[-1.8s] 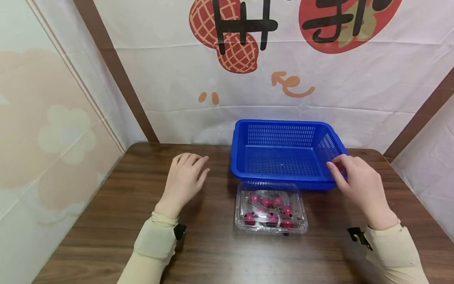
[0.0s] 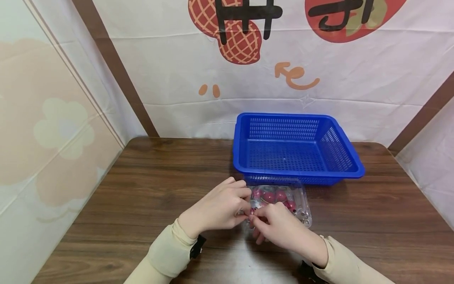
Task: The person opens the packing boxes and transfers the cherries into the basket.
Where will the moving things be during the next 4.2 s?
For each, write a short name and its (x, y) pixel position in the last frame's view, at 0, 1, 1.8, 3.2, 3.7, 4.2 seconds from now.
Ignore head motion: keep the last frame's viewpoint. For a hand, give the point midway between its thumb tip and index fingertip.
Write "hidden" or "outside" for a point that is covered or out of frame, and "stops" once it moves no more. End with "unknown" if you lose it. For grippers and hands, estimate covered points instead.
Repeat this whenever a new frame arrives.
right hand: (240, 223) (221, 241) (229, 229) (235, 224) stops

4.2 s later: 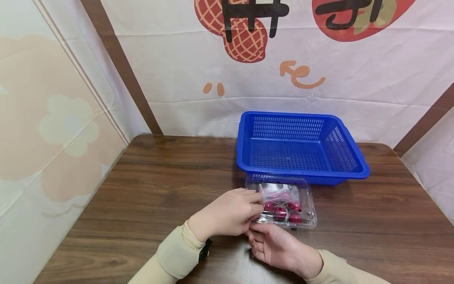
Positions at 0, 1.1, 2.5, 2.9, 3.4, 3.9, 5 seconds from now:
left hand: (241, 218) (282, 223) (307, 223) (309, 226) stops
right hand: (239, 225) (273, 241) (308, 228) (308, 230) (310, 232) stops

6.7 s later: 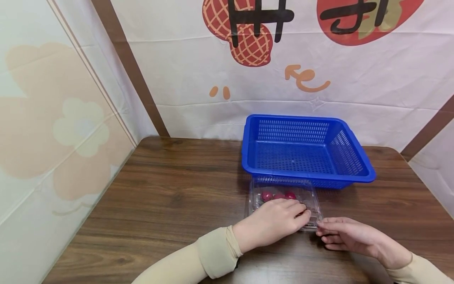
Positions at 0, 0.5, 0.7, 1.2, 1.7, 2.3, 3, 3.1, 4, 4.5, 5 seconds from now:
clear plastic clamshell box: (284, 205) (285, 206) (285, 206) (291, 210) (294, 211) (299, 216) (299, 216) (299, 216) (299, 223) (297, 223) (292, 224)
left hand: (293, 214) (288, 210) (287, 207) (292, 207) (294, 200) (296, 191) (294, 184) (294, 184) (279, 182) (266, 182) (250, 183)
right hand: (311, 226) (312, 224) (312, 223) (318, 225) (322, 224) (328, 224) (333, 223) (333, 223) (333, 216) (330, 211) (330, 209)

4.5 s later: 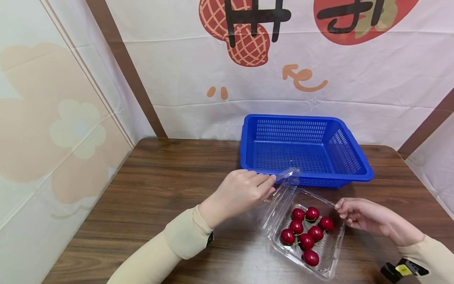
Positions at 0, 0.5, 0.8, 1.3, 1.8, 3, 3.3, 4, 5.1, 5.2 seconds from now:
clear plastic clamshell box: (297, 223) (291, 224) (290, 226) (286, 224) (281, 224) (276, 218) stops
left hand: (265, 182) (249, 184) (241, 189) (227, 196) (217, 200) (211, 203) (211, 203) (212, 202) (213, 206) (214, 206)
right hand: (329, 210) (329, 209) (329, 208) (325, 205) (318, 202) (311, 192) (311, 191) (315, 194) (312, 192) (311, 192)

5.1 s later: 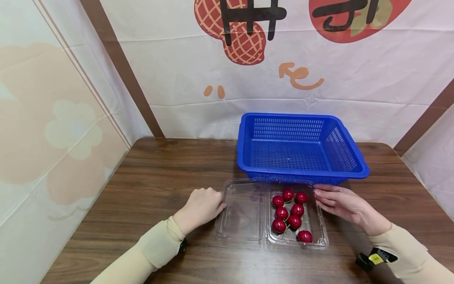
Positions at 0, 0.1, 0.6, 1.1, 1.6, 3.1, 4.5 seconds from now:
left hand: (210, 205) (211, 205) (225, 199) (241, 196) (255, 200) (259, 205) (258, 205)
right hand: (308, 190) (308, 190) (308, 189) (311, 188) (312, 188) (285, 193) (268, 200)

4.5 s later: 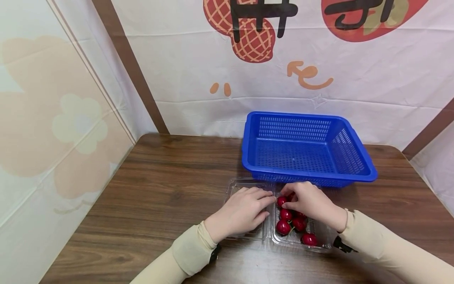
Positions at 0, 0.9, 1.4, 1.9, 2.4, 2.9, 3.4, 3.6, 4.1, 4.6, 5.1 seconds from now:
red cherry: (282, 202) (283, 202) (284, 200) (289, 195) (295, 190) (300, 185) (301, 172) (300, 165) (297, 150) (289, 141) (284, 134)
right hand: (273, 200) (270, 203) (271, 201) (276, 195) (283, 192) (287, 186) (288, 173) (288, 165) (285, 153) (277, 143) (273, 136)

